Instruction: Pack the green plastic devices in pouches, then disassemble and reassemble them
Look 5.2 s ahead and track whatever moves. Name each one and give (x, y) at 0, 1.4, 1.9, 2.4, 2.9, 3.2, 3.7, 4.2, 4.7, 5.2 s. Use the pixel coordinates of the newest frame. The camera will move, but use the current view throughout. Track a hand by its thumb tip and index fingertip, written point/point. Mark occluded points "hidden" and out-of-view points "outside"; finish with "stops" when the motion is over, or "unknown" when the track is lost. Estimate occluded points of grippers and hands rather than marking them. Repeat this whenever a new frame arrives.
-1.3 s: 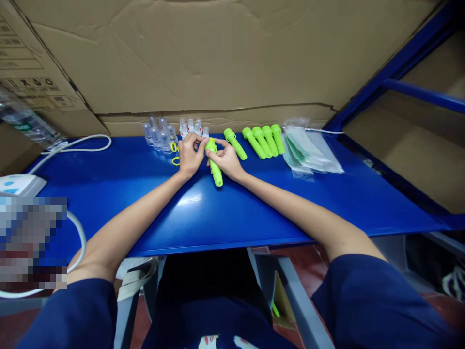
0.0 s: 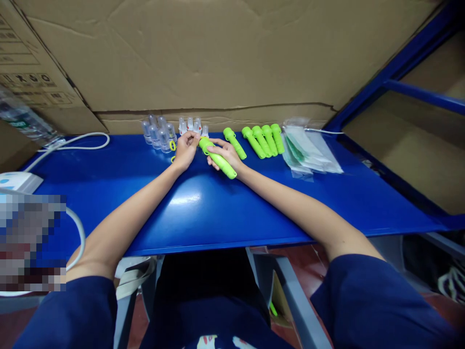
yellow ring: (203, 142) (209, 142) (206, 142) (207, 143) (210, 140) (210, 141) (211, 141) (207, 143) (212, 141) (211, 141)
left hand: (201, 133)/(199, 140) (212, 139)/(203, 143) (206, 138)/(201, 141) (208, 137)/(201, 141) (210, 142)/(205, 139) (210, 142)/(208, 139) (209, 142)/(209, 142) (207, 132)/(198, 148) (212, 139)/(212, 139) (214, 138)/(213, 142)
right hand: (206, 147)/(205, 142) (202, 150)/(214, 144) (206, 148)/(209, 142) (205, 152)/(203, 138) (206, 147)/(212, 138) (205, 147)/(214, 140) (206, 147)/(217, 142) (201, 152)/(213, 146) (203, 152)/(214, 144) (203, 152)/(213, 141)

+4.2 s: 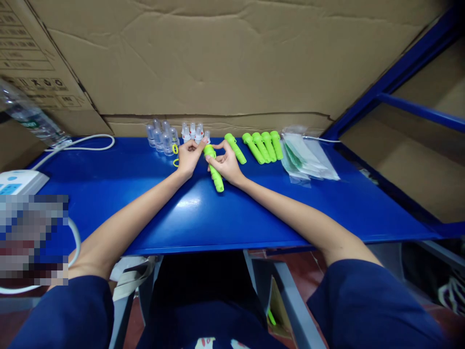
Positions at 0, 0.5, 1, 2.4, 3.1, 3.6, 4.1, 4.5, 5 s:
left hand: (209, 137)/(200, 151) (213, 143)/(213, 144) (215, 143)/(214, 147) (215, 143)/(211, 158) (218, 144)/(207, 141) (219, 147)/(209, 143) (219, 147)/(209, 143) (216, 147)/(209, 143) (215, 148)/(209, 144)

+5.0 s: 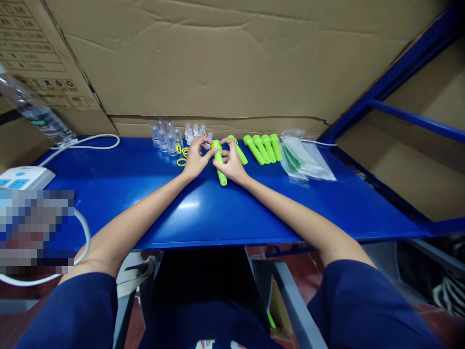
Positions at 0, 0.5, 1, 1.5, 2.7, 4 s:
right hand: (209, 159)/(219, 146) (208, 159)/(218, 149) (207, 160)/(219, 148) (206, 160)/(218, 147) (209, 158)/(219, 147) (213, 149)/(220, 145)

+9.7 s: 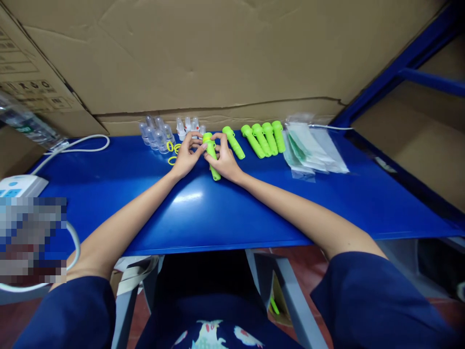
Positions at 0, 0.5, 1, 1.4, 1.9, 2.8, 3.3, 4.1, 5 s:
green plastic flashlight body: (212, 157) (212, 157) (213, 157) (213, 157) (213, 158) (208, 153) (212, 149) (218, 143) (220, 142)
yellow ring: (208, 137) (209, 137) (209, 138) (209, 137) (208, 138) (203, 134) (210, 130) (213, 131) (219, 130)
left hand: (210, 144)/(202, 138) (211, 145)/(203, 138) (210, 144)/(204, 138) (211, 145)/(204, 139) (209, 144)/(204, 140) (204, 138)/(197, 139) (206, 141)/(205, 137) (205, 151)/(212, 145) (212, 152)/(210, 135)
right hand: (202, 153)/(209, 140) (201, 153)/(210, 138) (201, 154)/(209, 137) (201, 154)/(210, 137) (202, 154)/(208, 140) (200, 152)/(207, 138) (204, 146)/(215, 131) (213, 154)/(213, 141) (232, 144)/(232, 139)

